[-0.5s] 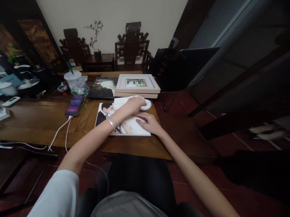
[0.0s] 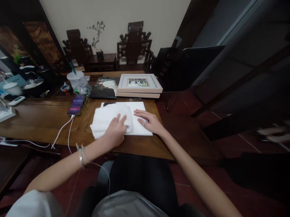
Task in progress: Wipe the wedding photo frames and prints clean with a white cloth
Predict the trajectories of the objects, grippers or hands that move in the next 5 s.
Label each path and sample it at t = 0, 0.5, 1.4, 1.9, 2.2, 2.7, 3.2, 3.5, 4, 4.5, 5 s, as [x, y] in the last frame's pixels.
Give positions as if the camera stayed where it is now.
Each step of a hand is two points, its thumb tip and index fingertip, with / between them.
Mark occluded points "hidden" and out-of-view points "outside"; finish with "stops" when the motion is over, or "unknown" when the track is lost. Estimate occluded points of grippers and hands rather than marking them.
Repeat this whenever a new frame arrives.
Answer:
white cloth: [111, 119] [114, 108] [110, 121] [100, 112] [98, 132] [106, 111] [121, 128] [90, 123] [86, 123] [81, 121] [121, 115]
white wedding portrait print with stand: [125, 118] [125, 118] [125, 118] [125, 118] [125, 118] [125, 118] [125, 118] [125, 118] [122, 118] [127, 114] [149, 89]
left hand: [121, 132]/[124, 130] [123, 114]/[127, 114] [120, 130]/[124, 129] [106, 119]/[111, 118] [103, 148]/[109, 145] [114, 118]/[120, 116] [130, 142]/[135, 140] [99, 129]/[102, 132] [91, 125]/[90, 130] [90, 126]/[85, 134] [146, 133]/[135, 123]
right hand: [138, 119]/[133, 116] [138, 119]/[133, 116] [138, 119]/[133, 116] [138, 119]/[133, 116] [138, 119]/[133, 116] [139, 118]/[134, 113] [143, 114]/[140, 106] [135, 122]/[133, 116] [112, 132]/[105, 123] [118, 124]/[112, 116] [153, 107]/[158, 93]

